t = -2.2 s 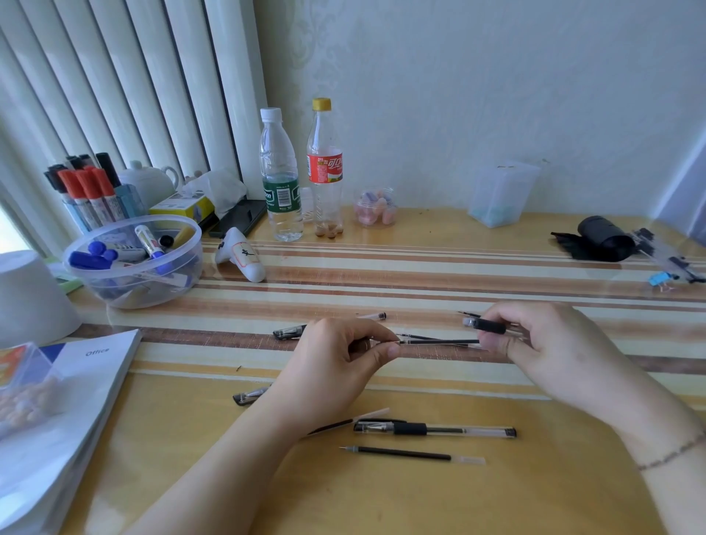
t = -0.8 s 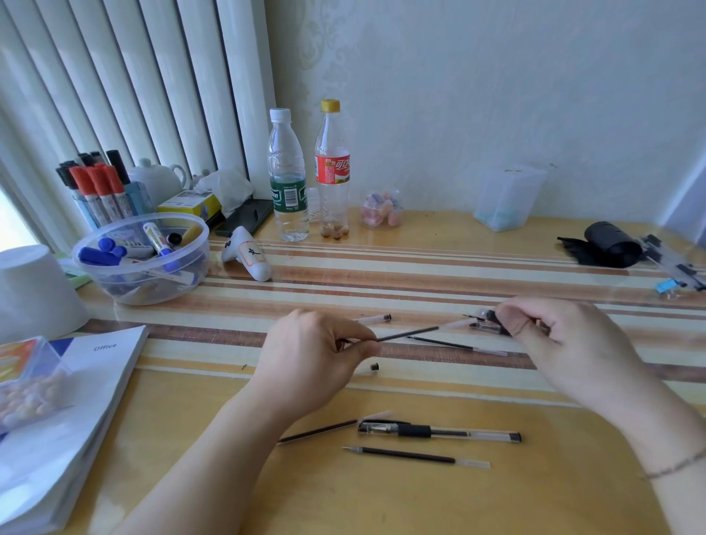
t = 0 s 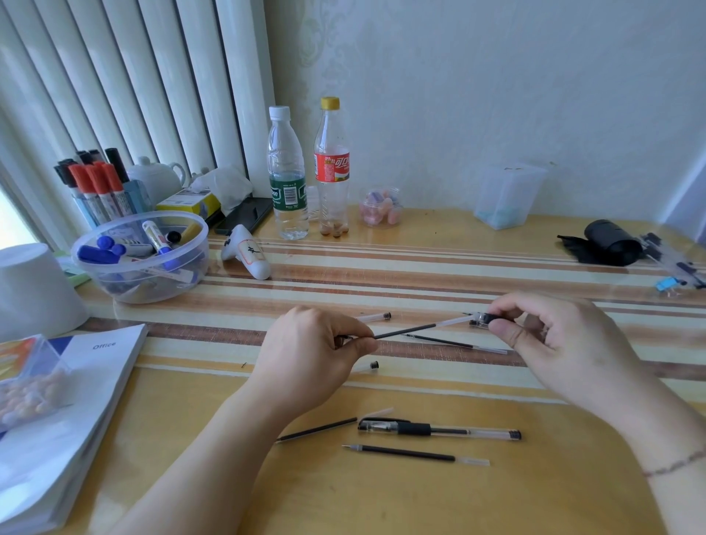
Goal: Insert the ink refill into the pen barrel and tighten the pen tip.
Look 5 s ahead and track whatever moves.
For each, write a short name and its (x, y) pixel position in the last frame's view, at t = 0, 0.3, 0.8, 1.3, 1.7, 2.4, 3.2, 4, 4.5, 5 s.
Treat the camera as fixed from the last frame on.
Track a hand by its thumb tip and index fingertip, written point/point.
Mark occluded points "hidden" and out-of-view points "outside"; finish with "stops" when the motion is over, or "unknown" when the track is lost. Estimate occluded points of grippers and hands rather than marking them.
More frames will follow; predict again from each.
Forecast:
clear gel pen with black grip: (489, 319) (490, 322) (449, 365) (448, 355) (442, 358) (430, 366) (425, 370) (439, 331) (453, 342) (449, 351)
black ink refill: (408, 330) (408, 332) (409, 367) hidden hidden hidden hidden hidden hidden hidden
pen cap with black clip: hidden hidden hidden hidden hidden hidden hidden (361, 312) (392, 332) (394, 347)
left hand: (374, 337)/(374, 339) (376, 340)/(375, 339) (416, 371)/(405, 359) (416, 363)/(402, 341) (404, 359)/(397, 352) (403, 370)/(397, 363) (401, 369)/(396, 369) (380, 319)/(386, 297) (385, 337)/(403, 326) (411, 350)/(419, 314)
right hand: (491, 328)/(488, 326) (487, 332)/(484, 328) (429, 377)/(423, 360) (439, 374)/(436, 358) (427, 359)/(426, 359) (443, 353)/(428, 369) (438, 357)/(429, 369) (442, 334)/(440, 340) (439, 354)/(440, 343) (435, 361)/(434, 352)

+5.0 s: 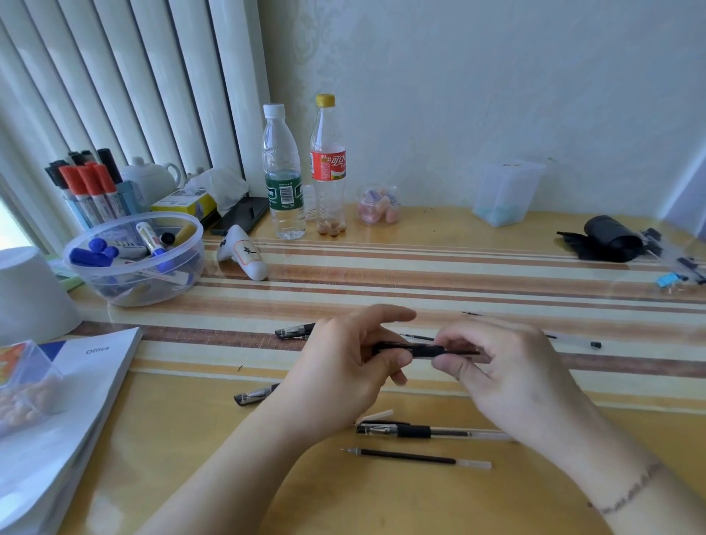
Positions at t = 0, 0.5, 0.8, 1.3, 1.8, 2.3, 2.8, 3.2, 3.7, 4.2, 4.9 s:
clear gel pen with black grip: (448, 352) (481, 354) (497, 365) (474, 366) (465, 363) stops
clear gel pen with black grip: (334, 324) (334, 324) (334, 324) (334, 324) (336, 326) (412, 338) (423, 353) (428, 349) (435, 340) (494, 324) (503, 294)
black ink refill: (373, 417) (373, 417) (335, 398) (341, 370) (334, 374) stops
black ink refill: hidden (348, 335) (348, 335) (348, 335) (348, 335) (348, 335) (348, 335) (348, 335) (348, 335) (348, 335) (307, 280)
black ink refill: hidden hidden hidden hidden hidden hidden hidden hidden (386, 331) (407, 325) (423, 295)
pen cap with black clip: (392, 349) (430, 348) (452, 355) stops
left hand: (409, 351)/(418, 314) (348, 437)/(366, 361) (333, 395)/(357, 361) (346, 350)/(348, 334) (312, 323)/(314, 323) (392, 337)/(392, 333) (400, 350)/(392, 357) (387, 331)/(374, 362) (356, 321)/(358, 343) (360, 309)/(364, 325) (269, 290)/(281, 290)
right hand: (434, 362)/(433, 352) (467, 358)/(467, 350) (490, 372)/(482, 358) (480, 365)/(481, 355) (473, 338)/(473, 328) (437, 345)/(420, 340) (448, 346)/(436, 369) (447, 340)/(435, 360) (443, 353)/(446, 351) (456, 327)/(453, 349) (464, 311)/(471, 301)

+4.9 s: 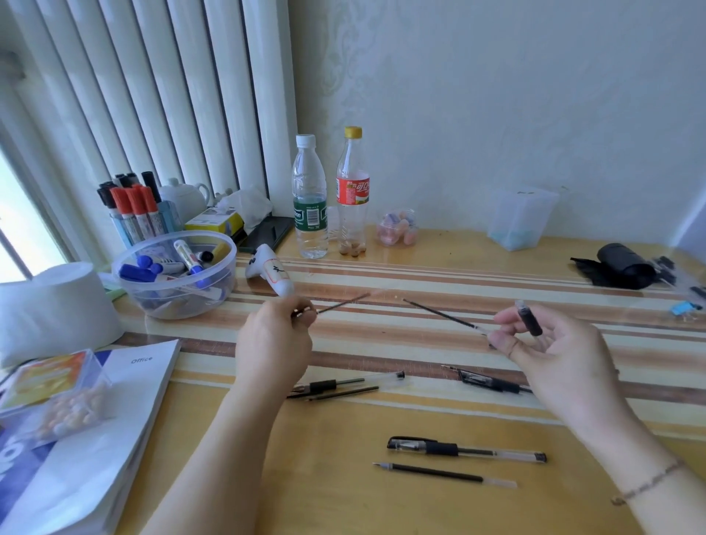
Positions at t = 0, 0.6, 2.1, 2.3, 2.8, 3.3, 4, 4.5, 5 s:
clear gel pen with black grip: (529, 321) (396, 329) (517, 356) (511, 362) (510, 367) (492, 381) (481, 371) (460, 381) (456, 380)
black ink refill: (347, 302) (309, 272) (438, 337) (435, 344) (433, 352) (447, 365) (456, 356) hidden hidden
black ink refill: (452, 319) (341, 348) (327, 351) stops
left hand: (302, 309)/(313, 309) (287, 293)/(295, 292) (364, 330)/(377, 335) (365, 335)/(377, 340) (360, 346)/(373, 348) (413, 349)/(412, 350) (433, 352)/(425, 345) (448, 382)/(448, 368) (439, 377)/(440, 371)
right hand: (489, 335)/(496, 326) (382, 346)/(386, 343) (491, 351)/(471, 345) (483, 362)/(462, 355) (479, 365)/(469, 367) (463, 385)/(456, 379) (461, 379)/(455, 382) (459, 379)/(444, 375) (458, 377)/(461, 392)

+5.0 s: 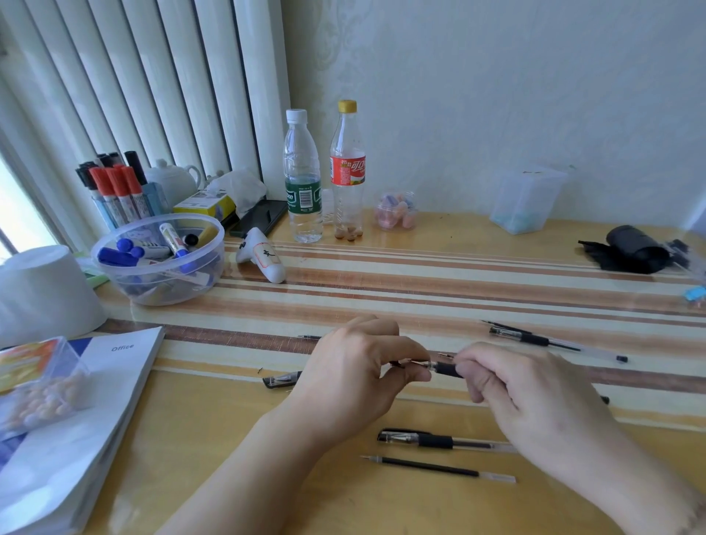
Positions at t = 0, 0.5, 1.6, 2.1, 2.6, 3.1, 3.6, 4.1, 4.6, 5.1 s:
clear gel pen with black grip: (450, 370) (465, 369) (470, 358) (474, 346) (460, 359) (407, 323) (348, 325) stops
clear gel pen with black grip: (558, 345) (558, 345) (558, 345) (558, 345) (558, 345) (558, 345) (556, 342) (553, 343) (496, 338) (451, 363)
pen cap with black clip: hidden hidden (389, 328) (383, 334) (401, 354) (352, 314) (338, 320) (324, 326) (310, 332) (310, 332)
pen cap with black clip: (505, 333) (505, 333) (505, 333) (505, 333) (505, 333) (505, 333) (507, 333) (508, 334) (449, 333) (433, 338)
left hand: (432, 365)/(434, 359) (423, 358)/(423, 354) (385, 326)/(401, 305) (398, 337)/(407, 326) (417, 359)/(426, 344) (363, 315)/(377, 306) (306, 322)/(325, 317) (308, 314)/(329, 310) (440, 349)/(427, 297) (437, 359)/(441, 370)
right hand: (452, 366)/(456, 382) (448, 379)/(463, 379) (465, 368)/(472, 353) (469, 357)/(468, 347) (464, 369)/(458, 356) (476, 341)/(476, 305) (546, 349)/(543, 339) (550, 342)/(545, 340) (501, 341)/(494, 338) (447, 360)/(438, 373)

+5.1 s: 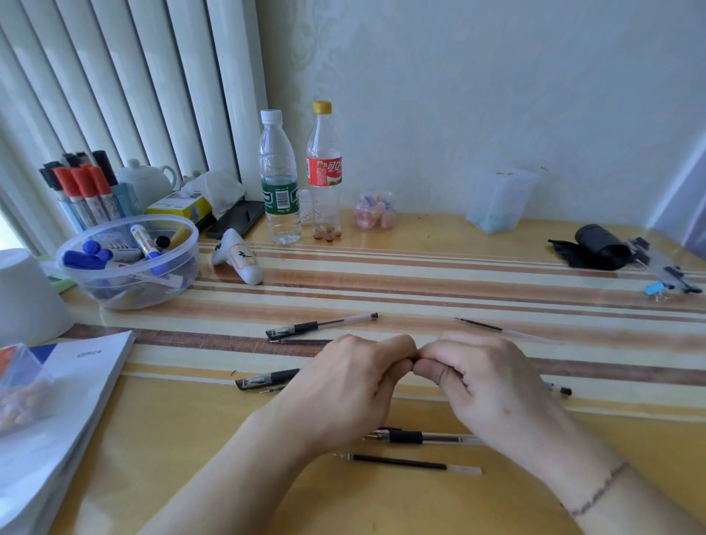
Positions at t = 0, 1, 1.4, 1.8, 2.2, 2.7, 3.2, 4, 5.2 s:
clear gel pen with black grip: (417, 360) (440, 352) (447, 353) (493, 330) (542, 320) (494, 306) (533, 311) (463, 354) (433, 349)
black ink refill: hidden hidden hidden (402, 321) (400, 333) (424, 333) (497, 334) stops
black ink refill: (502, 330) (502, 330) (502, 330) (502, 330) (502, 330) (439, 298) (495, 313) (395, 319) (366, 302)
pen cap with black clip: (403, 336) (362, 350) (354, 345) (320, 318) (331, 330) (346, 333) (339, 335) hidden hidden
left hand: (406, 356)/(411, 367) (400, 329)/(378, 370) (392, 325)/(387, 361) (343, 311)/(352, 328) (353, 321)/(358, 336) (372, 323)/(377, 332) (369, 324)/(372, 332) (395, 320)/(401, 327) (354, 296)/(360, 316)
right hand: (415, 357)/(408, 370) (423, 363)/(426, 339) (422, 371)/(443, 354) (489, 345)/(493, 346) (538, 333)/(546, 347) (474, 316)/(474, 327) (552, 321)/(535, 307) (437, 360)/(426, 350) (430, 356)/(397, 358)

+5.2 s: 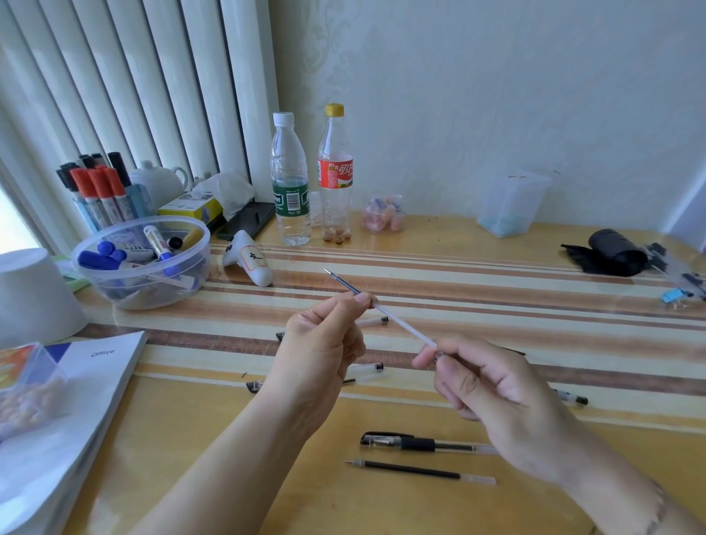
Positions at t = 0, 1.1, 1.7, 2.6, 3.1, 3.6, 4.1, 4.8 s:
clear gel pen with black grip: (450, 357) (463, 348) (455, 355) (453, 364) (448, 366) (452, 361) (462, 354) (437, 363)
black ink refill: (381, 308) (441, 311) hidden hidden hidden hidden hidden hidden
pen cap with black clip: hidden (373, 346) (371, 344) (373, 356) (375, 361) (378, 334) (397, 343) hidden
left hand: (366, 300)/(373, 321) (434, 338)/(440, 330) (425, 340)/(429, 335) (420, 354)/(415, 344) (421, 361)/(410, 361) (405, 338)/(406, 325) (401, 346)/(404, 308) (409, 360)/(435, 307)
right hand: (446, 363)/(411, 364) (443, 351)/(433, 362) (443, 363)/(417, 343) (439, 383)/(440, 367) (452, 360)/(451, 379) (444, 369)/(447, 366) (452, 367)/(458, 354) (440, 369)/(436, 359)

